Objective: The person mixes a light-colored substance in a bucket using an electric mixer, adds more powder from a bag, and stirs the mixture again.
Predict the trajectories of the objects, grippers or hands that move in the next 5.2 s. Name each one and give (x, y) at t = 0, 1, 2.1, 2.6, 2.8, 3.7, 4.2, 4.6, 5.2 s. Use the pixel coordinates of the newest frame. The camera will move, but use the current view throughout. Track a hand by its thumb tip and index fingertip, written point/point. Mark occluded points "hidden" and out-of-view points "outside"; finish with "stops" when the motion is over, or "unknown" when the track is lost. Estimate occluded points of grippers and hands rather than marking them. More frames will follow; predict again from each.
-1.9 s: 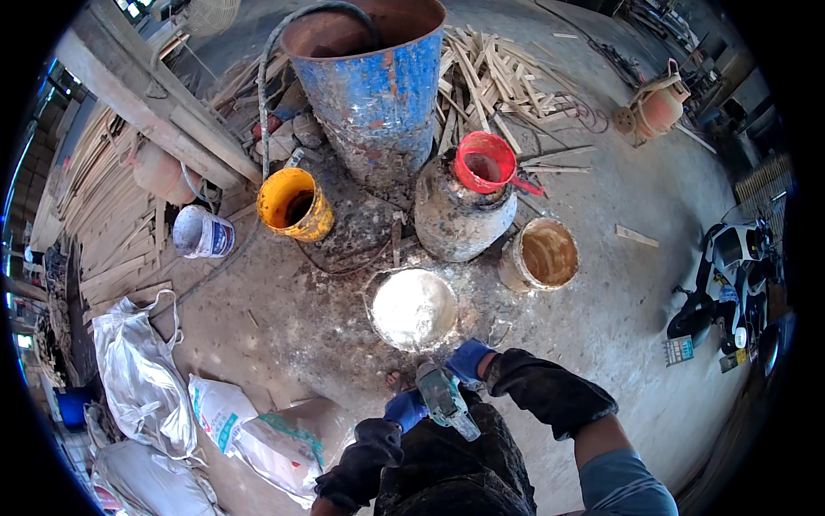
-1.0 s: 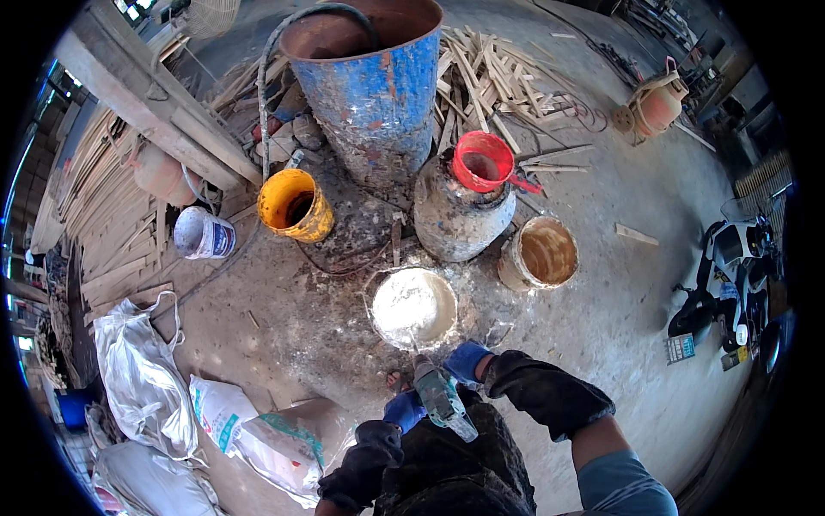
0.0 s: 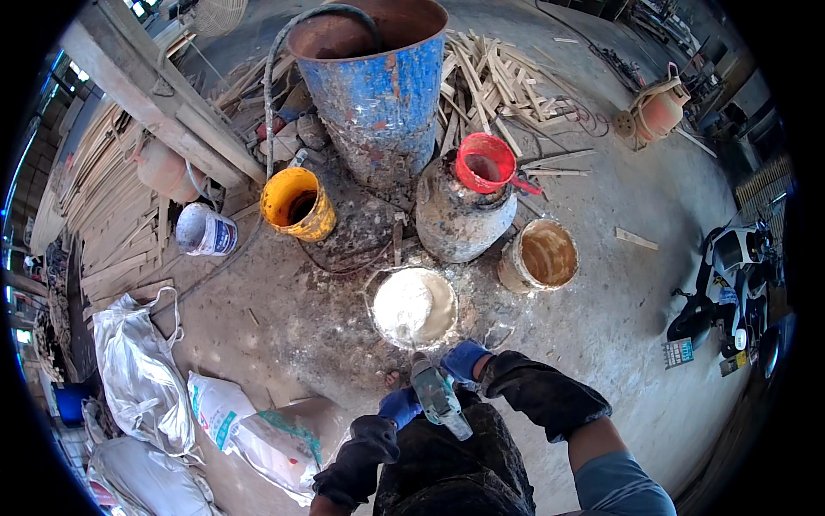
left hand: (424, 402)/(420, 393) (420, 401)/(416, 396) (421, 399)/(416, 394) (416, 398)/(412, 396) (416, 399)/(412, 396) (410, 402)/(404, 399) stops
right hand: (452, 368)/(453, 365) (448, 370)/(452, 367) (446, 371)/(450, 369) (444, 371)/(446, 368) (445, 373)/(448, 371) (447, 389)/(449, 381) (448, 393)/(449, 384) (449, 386)/(447, 380) (450, 384)/(450, 379)

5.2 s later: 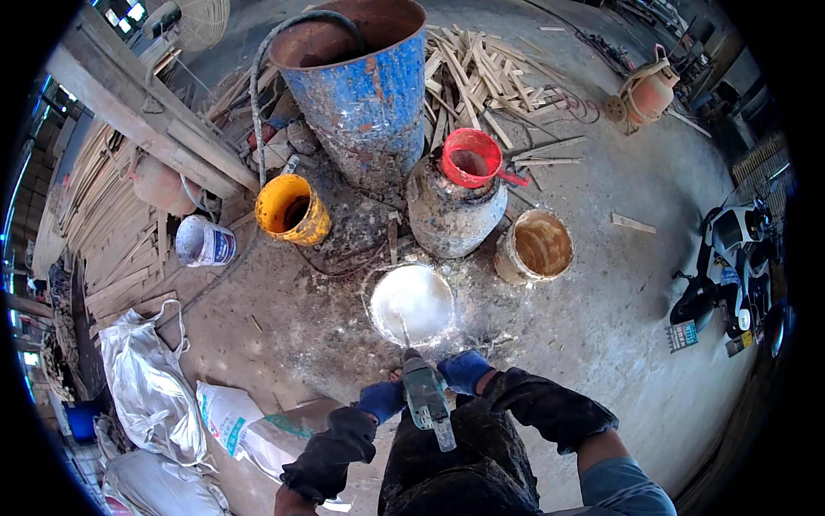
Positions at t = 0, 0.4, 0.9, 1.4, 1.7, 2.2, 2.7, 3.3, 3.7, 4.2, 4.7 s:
green electric mixer: (424, 393) (426, 394) (425, 395) (426, 390) (433, 385) (440, 391) (428, 394) (455, 378) (455, 396) (429, 397) (426, 409)
left hand: (409, 394)/(403, 392) (410, 396)/(403, 393) (409, 398)/(404, 392) (412, 394)/(404, 386) (420, 393)/(412, 384) (429, 394)/(420, 388) (411, 395)/(405, 389) (442, 387)/(437, 378) (442, 406)/(436, 396) (404, 392)/(398, 390) (405, 411)/(400, 403)
right hand: (448, 379)/(447, 374) (449, 379)/(449, 374) (449, 381)/(448, 373) (450, 370)/(450, 367) (456, 362)/(458, 359) (461, 370)/(463, 365) (449, 373)/(451, 370) (471, 348)/(474, 344) (473, 375)/(476, 368) (449, 383)/(452, 376) (452, 390)/(450, 385)

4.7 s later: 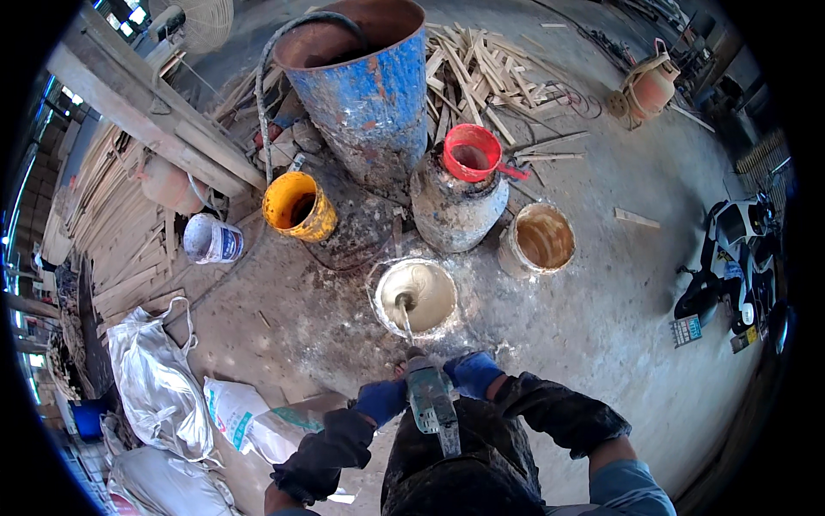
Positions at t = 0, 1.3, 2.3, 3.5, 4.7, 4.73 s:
green electric mixer: (429, 397) (452, 377) (470, 389) (433, 391) stops
open white powder sack: (285, 431) (285, 431) (285, 431) (285, 431) (296, 453) (295, 453)
powder-coated red scoop: hidden hidden hidden (279, 451) (315, 437) (319, 438)
left hand: (409, 399)/(403, 391) (434, 383)/(426, 371) (451, 397)/(443, 391) (349, 439)/(320, 436) (289, 480)/(291, 479) (289, 480)/(290, 480)
right hand: (454, 378)/(453, 374) (472, 348)/(474, 347) (481, 367)/(480, 363) (469, 367)/(465, 356) (338, 424)/(337, 419) (343, 426)/(344, 422)

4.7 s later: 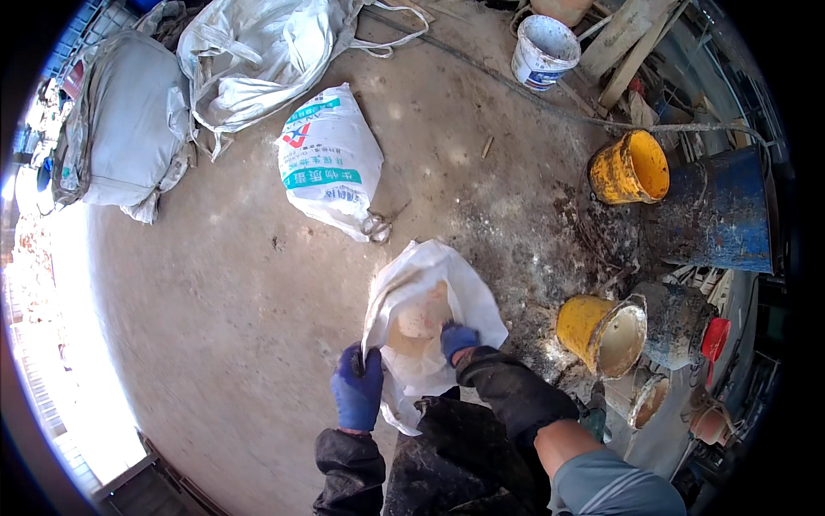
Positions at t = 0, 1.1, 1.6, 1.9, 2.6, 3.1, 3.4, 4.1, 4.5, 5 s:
green electric mixer: (594, 413) (594, 413) (594, 413) (594, 413) (594, 413) (594, 413) (594, 413) (594, 413) (594, 413) (588, 433)
powder-coated red scoop: (420, 316) (419, 325) (559, 366) (638, 355) (642, 345) (649, 352) (649, 361) (417, 318) stops
left hand: (375, 353)/(370, 350) (376, 357)/(372, 357) (367, 358)/(344, 338) (387, 383)/(354, 364) (398, 401)/(364, 384) (406, 401)/(372, 382) (412, 409)/(375, 390) (470, 448)/(465, 430) (560, 416)/(577, 394) (566, 426)/(559, 419)
right hand: (445, 331)/(447, 326) (454, 356)/(452, 363) (582, 409)/(567, 420) (616, 391)/(618, 385) (616, 380)/(628, 374) (632, 385)/(634, 381) (625, 379)/(627, 379) (516, 384)/(520, 360) (577, 436)/(593, 416) (592, 423)/(589, 421)

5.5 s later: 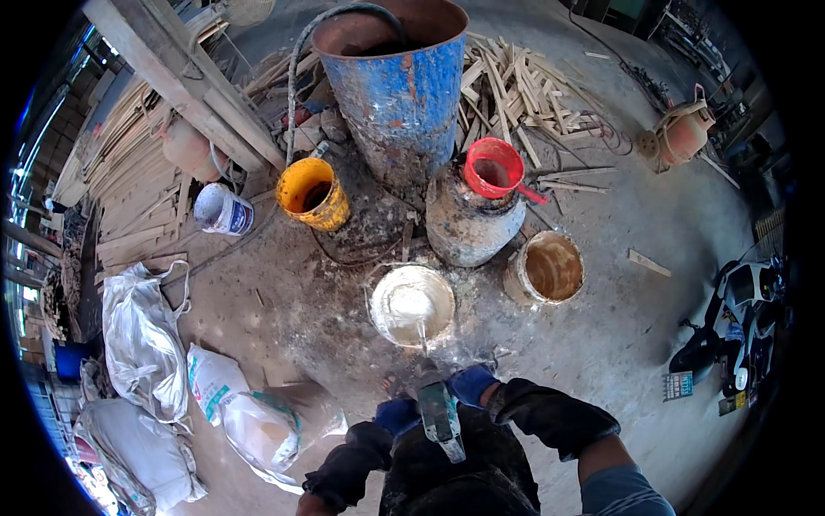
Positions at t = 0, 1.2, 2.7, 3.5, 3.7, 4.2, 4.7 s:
green electric mixer: (438, 410) (426, 398) (437, 411) (455, 397) (453, 394) (447, 399) (426, 405)
left hand: (422, 412)/(415, 407) (412, 404)/(403, 401) (427, 415)/(420, 418) (451, 408)/(444, 406) (450, 405)/(442, 403) (439, 408)/(434, 409) (414, 411)/(408, 413)
right hand: (454, 387)/(456, 385) (442, 377)/(446, 373) (452, 384)/(458, 378) (475, 366)/(477, 360) (474, 366)/(476, 360) (466, 372)/(466, 366) (449, 384)/(450, 378)

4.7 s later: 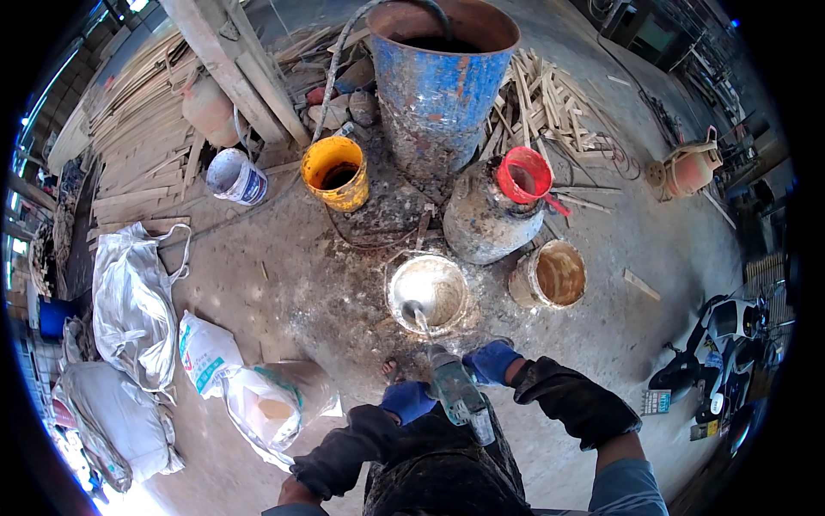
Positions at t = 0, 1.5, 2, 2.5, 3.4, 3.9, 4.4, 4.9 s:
green electric mixer: (456, 387) (455, 381) (448, 394) (441, 388) (446, 394) (468, 412) (458, 424) (445, 421)
left hand: (438, 394)/(429, 396) (434, 384)/(425, 377) (427, 389)/(416, 381) (418, 380)/(407, 381) (421, 394)/(412, 387) (444, 405)/(435, 403) (434, 402)/(429, 402) (425, 400)/(420, 399)
right hand: (471, 371)/(471, 365) (473, 366)/(474, 364) (464, 377)/(464, 372) (455, 375)/(458, 370) (462, 381)/(463, 377) (479, 397)/(480, 392) (469, 410)/(470, 405) (454, 406)/(454, 403)

